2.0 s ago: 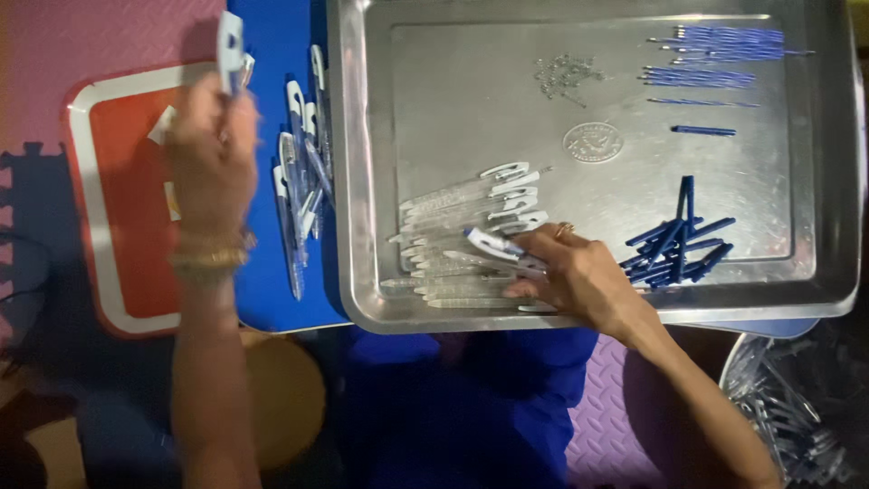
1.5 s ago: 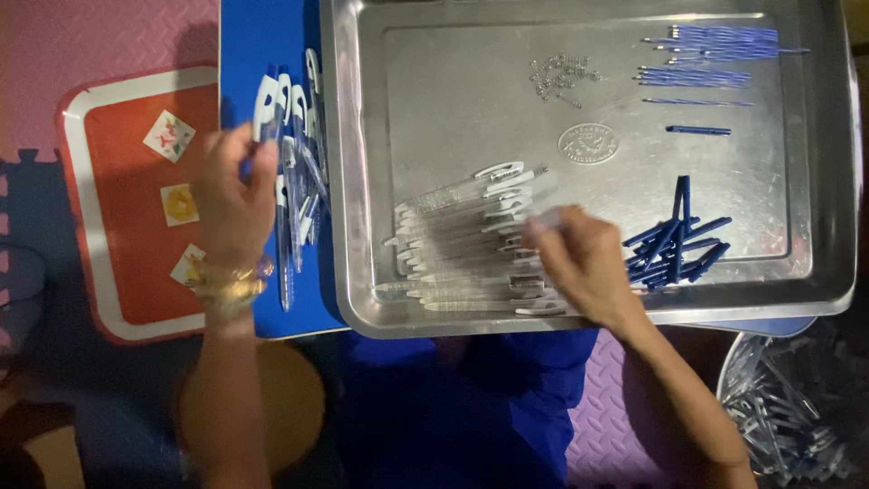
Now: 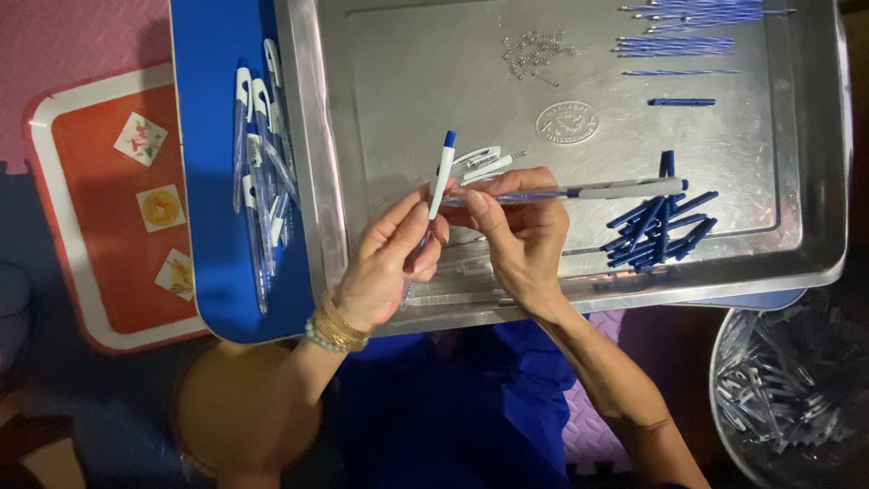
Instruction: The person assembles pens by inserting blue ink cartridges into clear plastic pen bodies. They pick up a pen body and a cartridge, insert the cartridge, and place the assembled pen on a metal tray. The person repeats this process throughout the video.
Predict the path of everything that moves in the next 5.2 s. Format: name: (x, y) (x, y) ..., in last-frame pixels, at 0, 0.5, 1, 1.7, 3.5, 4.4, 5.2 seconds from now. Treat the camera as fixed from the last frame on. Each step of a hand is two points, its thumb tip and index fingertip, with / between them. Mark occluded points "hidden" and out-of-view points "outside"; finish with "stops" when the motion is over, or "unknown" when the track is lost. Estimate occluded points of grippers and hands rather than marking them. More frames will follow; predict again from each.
clear pen with white clip and blue button: (570, 192) (568, 223) (609, 241) (654, 115) hidden (654, 185) (517, 156)
clear pen with white clip: (434, 211) (435, 217) (448, 225) (446, 248) (464, 41) (429, 182) hidden
dark blue pen plunger: (449, 141) (447, 145) (474, 179) (554, 168) hidden hidden hidden
thin blue ink cartridge: hidden hidden hidden (508, 206) hidden (673, 29) hidden
left hand: (424, 208)/(448, 179) (424, 213)/(451, 182) (444, 231)/(469, 203) (457, 252)/(479, 209) (489, 45)/(489, 63) (433, 156)/(432, 122) (465, 312)/(462, 212)
right hand: (471, 196)/(490, 191) (458, 207)/(480, 206) (500, 200)/(484, 167) (598, 127)/(581, 136) unknown

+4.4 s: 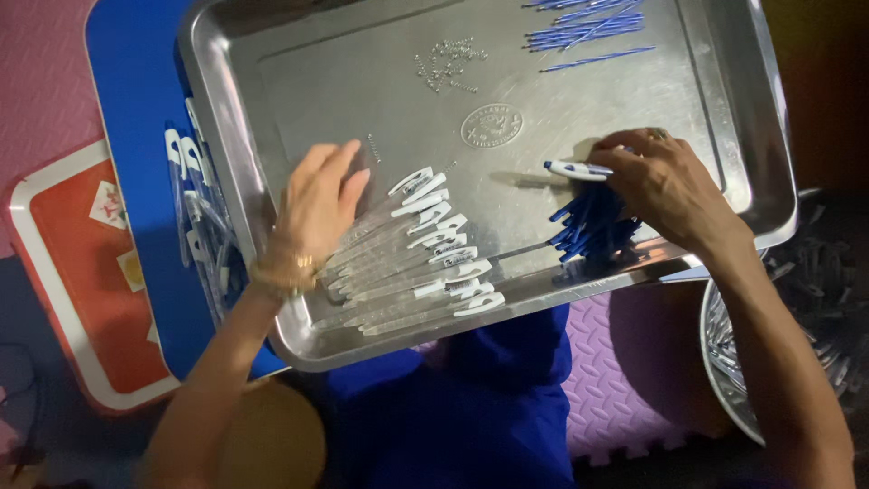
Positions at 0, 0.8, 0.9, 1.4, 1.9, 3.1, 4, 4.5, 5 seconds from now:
clear pen with white clip and blue button: (593, 173) (456, 166) (460, 162) (493, 98) (419, 178) (487, 199) (491, 297) (449, 154) (610, 117)
clear pen with white clip: (178, 193) (178, 193) (178, 193) (178, 193) (186, 183) (370, 232) (377, 251) (411, 285) (400, 322)
dark blue pen plunger: hidden hidden hidden hidden hidden (347, 163) (371, 175) (425, 220) (479, 203)
left hand: (371, 180)/(365, 148) (425, 329)/(404, 232) (425, 325)/(406, 235) (363, 281)/(338, 206) (198, 202)/(181, 189) (387, 243)/(389, 200) (395, 253)/(398, 217) (423, 298)/(428, 228) (418, 319)/(439, 231)
right hand: (605, 173)/(587, 156) (460, 176)/(456, 157) (467, 165)/(470, 156) (482, 118)/(499, 125) (403, 203)/(406, 173) (394, 213)/(421, 204) (416, 256)/(410, 226) (419, 185)/(426, 217) (561, 132)/(566, 147)

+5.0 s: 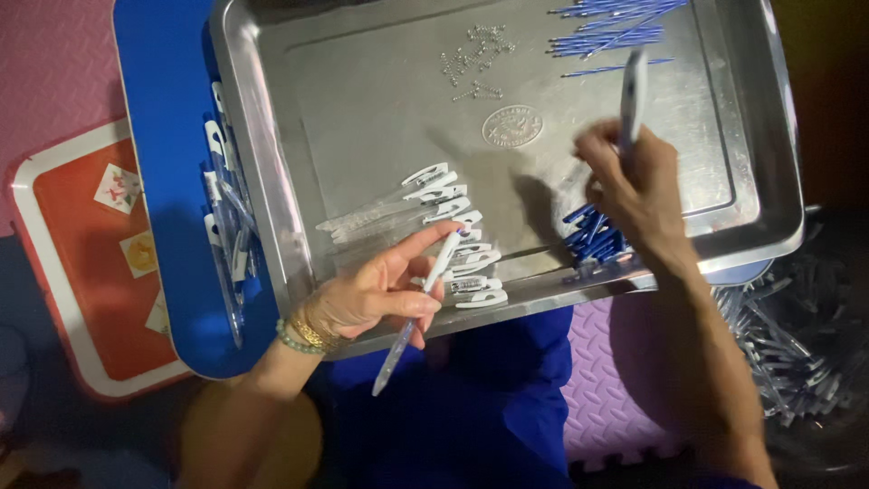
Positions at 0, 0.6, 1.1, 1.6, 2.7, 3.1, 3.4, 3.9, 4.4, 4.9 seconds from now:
clear pen with white clip and blue button: (630, 120) (513, 154) (614, 62) (639, 31) (602, 237) (602, 227) (476, 251) (567, 224) (551, 220) (552, 213)
clear pen with white clip: (418, 310) (425, 227) (391, 112) (378, 72) (366, 174) stops
clear pen with white clip: hidden hidden hidden hidden (225, 191) (168, 226) (327, 229) (407, 221) (417, 227) (423, 227)
dark blue pen plunger: (505, 194) (568, 178) (568, 178) (568, 178) hidden hidden hidden hidden hidden hidden
dark blue pen plunger: hidden hidden hidden hidden hidden (130, 163) (293, 161) (408, 141) (423, 150) (431, 157)
thin blue ink cartridge: hidden hidden (535, 79) (561, 69) (609, 34) stops
left hand: (435, 308)/(456, 224) (457, 222)/(454, 154) (406, 108)/(421, 104) (418, 77)/(409, 94) (217, 186)/(202, 162) (154, 180)/(159, 168) (296, 188)/(319, 155) (418, 220)/(418, 174) (436, 235)/(439, 195) (444, 239)/(441, 198)
right hand: (582, 131)/(584, 147) (485, 136)/(447, 157) (571, 45)/(562, 45) (605, 29)/(596, 19) (635, 224)/(585, 196) (604, 225)/(568, 187) (443, 269)/(422, 242) (502, 225)/(471, 236) (456, 217)/(477, 213) (448, 207)/(461, 212)

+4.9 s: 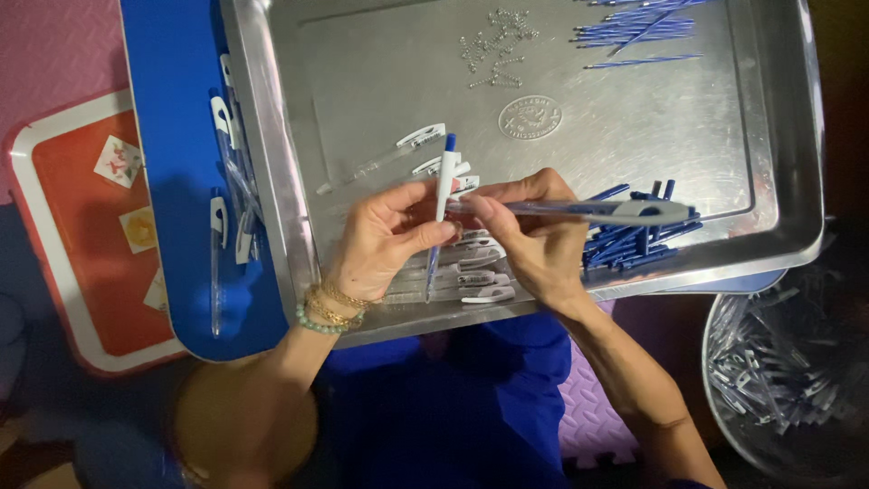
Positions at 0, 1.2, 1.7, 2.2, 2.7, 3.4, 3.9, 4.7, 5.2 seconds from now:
clear pen with white clip and blue button: (577, 209) (638, 72) (779, 99) (790, 38) (657, 66) hidden hidden (698, 154) (582, 151)
clear pen with white clip: (440, 217) (454, 278) (452, 298) (452, 189) (458, 170) (404, 65) (414, 138) (379, 160) (379, 160)
clear pen with white clip: hidden hidden hidden hidden hidden hidden hidden (250, 210) (218, 249)
dark blue pen plunger: (451, 144) (540, 162) (658, 154) (708, 62) (678, 105) (643, 156) (643, 156) hidden hidden
thin blue ink cartridge: hidden (502, 207) (565, 202) (557, 83) (566, 67) (610, 34) hidden hidden hidden
left hand: (461, 231)/(460, 188) (472, 288)/(489, 211) (475, 303)/(510, 225) (475, 187)/(504, 120) (482, 164)/(513, 99) (448, 80)/(439, 96) (424, 125)/(421, 136) (224, 161)/(233, 152) (183, 176)/(186, 176)
right hand: (469, 198)/(482, 203) (591, 98)/(575, 114) (720, 110)/(696, 134) (773, 16)/(728, 38) (631, 95)/(606, 85) (650, 6)/(637, 8) (666, 31)/(667, 33) (670, 184)/(660, 192) (558, 192)/(537, 220)

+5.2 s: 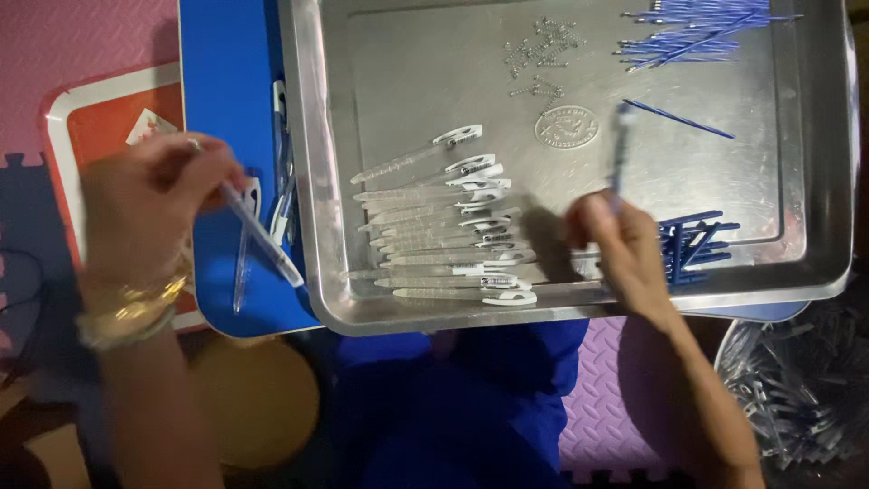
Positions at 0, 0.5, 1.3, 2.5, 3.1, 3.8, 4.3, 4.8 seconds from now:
clear pen with white clip and blue button: (619, 163) (560, 156) (603, 223) (553, 356) (554, 150) (545, 172) (541, 159) (567, 160)
clear pen with white clip: (254, 225) (445, 227) (460, 241) (471, 246) (479, 290) (474, 289) (483, 294) (479, 301)
dark blue pen plunger: hidden hidden (478, 165) (486, 171) (519, 223) (521, 225) (523, 227) (537, 234)
left hand: (230, 150)/(232, 151) (394, 247)/(407, 225) (469, 250)/(481, 223) (480, 255)/(485, 211) (487, 307)/(509, 241) (486, 305)/(513, 237) stops
right hand: (590, 201)/(565, 227) (509, 197)/(488, 187) (496, 231)/(522, 222) (488, 274)/(487, 263) (517, 193)/(519, 209) (516, 205)/(522, 220) (520, 194)/(534, 210) (545, 200)/(547, 220)

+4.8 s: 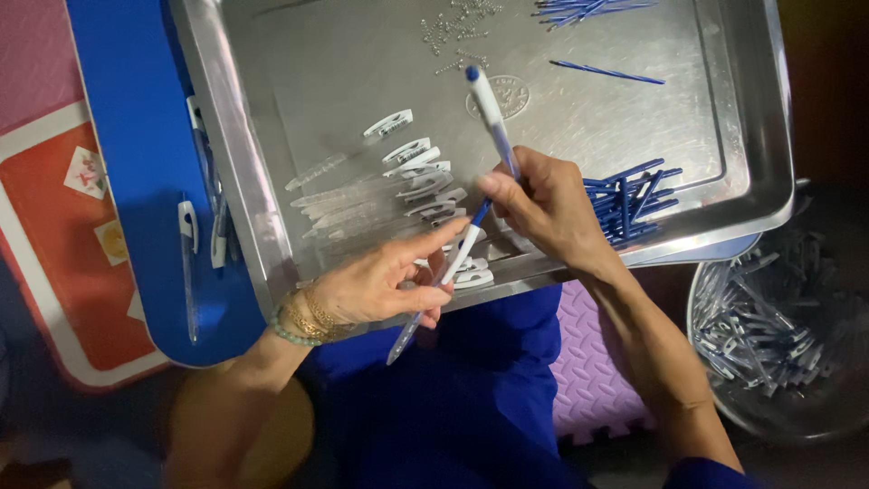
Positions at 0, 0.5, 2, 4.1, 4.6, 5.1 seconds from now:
clear pen with white clip and blue button: (498, 133) (476, 168) (592, 18) hidden hidden hidden
clear pen with white clip: (434, 289) (437, 289) (424, 90) (349, 158) stops
thin blue ink cartridge: hidden hidden (512, 37) (598, 30) stops
left hand: (445, 298)/(465, 217) (447, 302)/(466, 226) (430, 96)/(473, 63) unknown
right hand: (483, 177)/(491, 196) (475, 199)/(494, 213) (544, 20)/(528, 40) (708, 308)/(673, 315) unknown

